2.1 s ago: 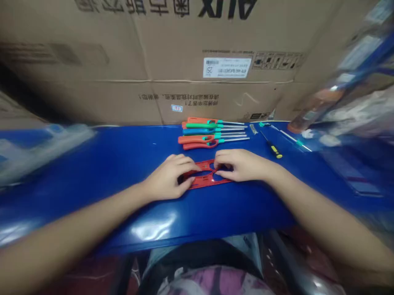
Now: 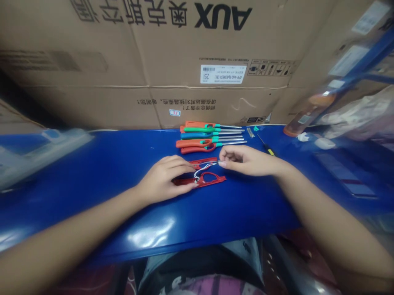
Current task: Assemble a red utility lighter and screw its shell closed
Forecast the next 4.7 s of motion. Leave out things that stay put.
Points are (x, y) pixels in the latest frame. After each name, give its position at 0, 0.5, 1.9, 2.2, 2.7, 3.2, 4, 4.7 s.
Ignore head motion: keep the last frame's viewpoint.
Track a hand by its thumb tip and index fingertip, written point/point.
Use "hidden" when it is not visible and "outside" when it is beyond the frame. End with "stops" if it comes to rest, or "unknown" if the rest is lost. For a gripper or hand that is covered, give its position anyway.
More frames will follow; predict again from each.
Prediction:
metal lighter nozzle with wires: (215, 163) (217, 160) (219, 166) (215, 171) (212, 177) (209, 179) (209, 175) (207, 177)
left hand: (195, 185)/(197, 173) (196, 182)/(189, 171) (193, 181)/(200, 170) (198, 181)/(200, 167) (197, 180)/(200, 175) (197, 182)/(201, 178) stops
right hand: (221, 166)/(225, 165) (219, 161)/(224, 163) (219, 175)/(221, 174) (214, 176)/(213, 175) (207, 183)/(206, 181) (208, 184)/(207, 186) (208, 180)/(207, 179) (208, 180)/(204, 179)

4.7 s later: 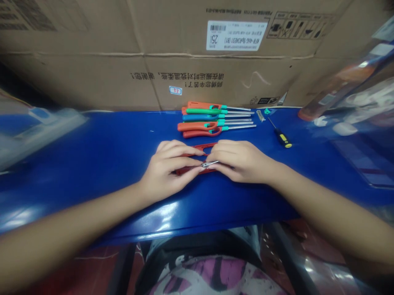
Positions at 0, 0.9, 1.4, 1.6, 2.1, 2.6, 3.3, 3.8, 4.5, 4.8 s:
red lighter shell half: (202, 170) (189, 170) (189, 173) (189, 174) (200, 168) (204, 166) stops
metal lighter nozzle with wires: (214, 163) (211, 170) (211, 172) (211, 173) (219, 161) (223, 152) (225, 151) (233, 163) stops
left hand: (204, 169)/(204, 166) (206, 172)/(208, 179) (205, 179)/(207, 185) (205, 182)/(206, 184) (199, 162)/(204, 165) (201, 164)/(204, 170) (199, 163)/(198, 164) (202, 167)/(204, 167) (202, 166)/(205, 165) (202, 166)/(205, 164)
right hand: (213, 166)/(209, 165) (213, 173)/(210, 174) (213, 176)/(212, 178) (212, 179)/(210, 179) (220, 163)/(238, 164) (224, 152)/(241, 157) (228, 153)/(245, 154) (230, 164)/(238, 161) (235, 163)/(236, 166) (235, 163)/(239, 168)

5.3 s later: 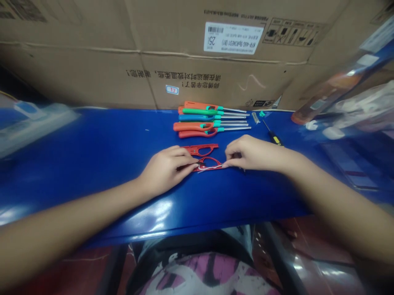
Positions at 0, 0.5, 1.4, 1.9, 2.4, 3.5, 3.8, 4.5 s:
metal lighter nozzle with wires: (225, 166) (234, 169) (220, 166) (208, 168) (208, 168) (222, 164) (217, 166) (210, 168)
left hand: (196, 166)/(199, 164) (196, 165)/(199, 163) (194, 174)/(198, 160) (195, 172)/(202, 156) (197, 174)/(205, 166) (192, 173)/(204, 169) (192, 173)/(205, 171) (192, 173)/(201, 173)
right hand: (224, 166)/(233, 167) (220, 174)/(228, 167) (223, 168)/(224, 165) (207, 164)/(206, 163) (207, 162)/(207, 166) (216, 171)/(216, 167) (214, 169)/(208, 167) (215, 168)/(212, 171)

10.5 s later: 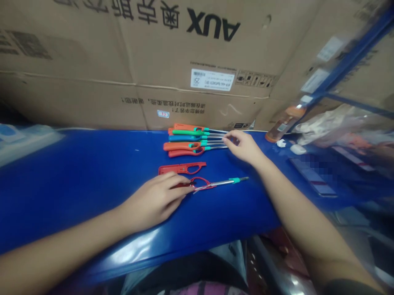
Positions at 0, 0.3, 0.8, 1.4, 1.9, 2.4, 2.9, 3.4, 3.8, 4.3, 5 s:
red lighter shell half: (191, 185) (191, 184) (191, 185) (191, 185) (191, 185) (191, 186) (192, 185) (190, 185) (186, 187) (181, 187) (181, 187)
green plastic trigger: hidden hidden hidden hidden hidden (245, 134) (209, 164) (211, 169) (202, 168) (194, 183) (191, 180)
left hand: (183, 195)/(197, 191) (180, 194)/(197, 190) (181, 194)/(200, 192) (180, 194)/(199, 191) (181, 194)/(199, 191) (182, 194)/(198, 192) (182, 194)/(197, 191) (182, 193)/(196, 189) (184, 191)/(195, 179) (185, 187)/(186, 177) (189, 189)/(187, 181)
right hand: (224, 140)/(223, 141) (239, 139)/(240, 134) (236, 142)/(233, 136) (239, 138)/(237, 136) (242, 140)/(238, 140) (243, 137)/(240, 137) (208, 170)/(200, 162) (213, 167)/(207, 168) (207, 171)/(209, 169) (197, 191)/(201, 189) (199, 182)/(200, 185)

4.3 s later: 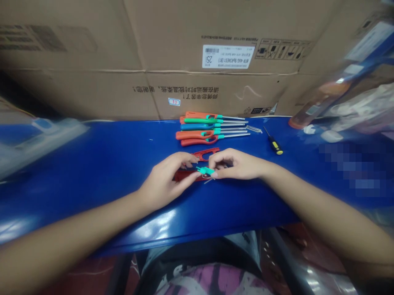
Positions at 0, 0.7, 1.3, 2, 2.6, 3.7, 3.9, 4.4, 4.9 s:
metal lighter nozzle with wires: (215, 177) (215, 177) (224, 174) (226, 174) (217, 180) (227, 176) (227, 176) (216, 180) (216, 179)
left hand: (198, 175)/(199, 165) (202, 177)/(200, 169) (199, 181)/(203, 172) (197, 182)/(201, 174) (198, 183)/(204, 169) (197, 186)/(209, 185) (198, 185)/(209, 185) (198, 185)/(209, 185) (199, 184)/(209, 181)
right hand: (211, 179)/(215, 177) (212, 171)/(213, 174) (218, 176)/(219, 178) (213, 178)/(215, 182) (214, 179)/(216, 182) (222, 181)/(215, 183) (221, 185)/(215, 187) (219, 177)/(225, 178) (217, 178)/(218, 185)

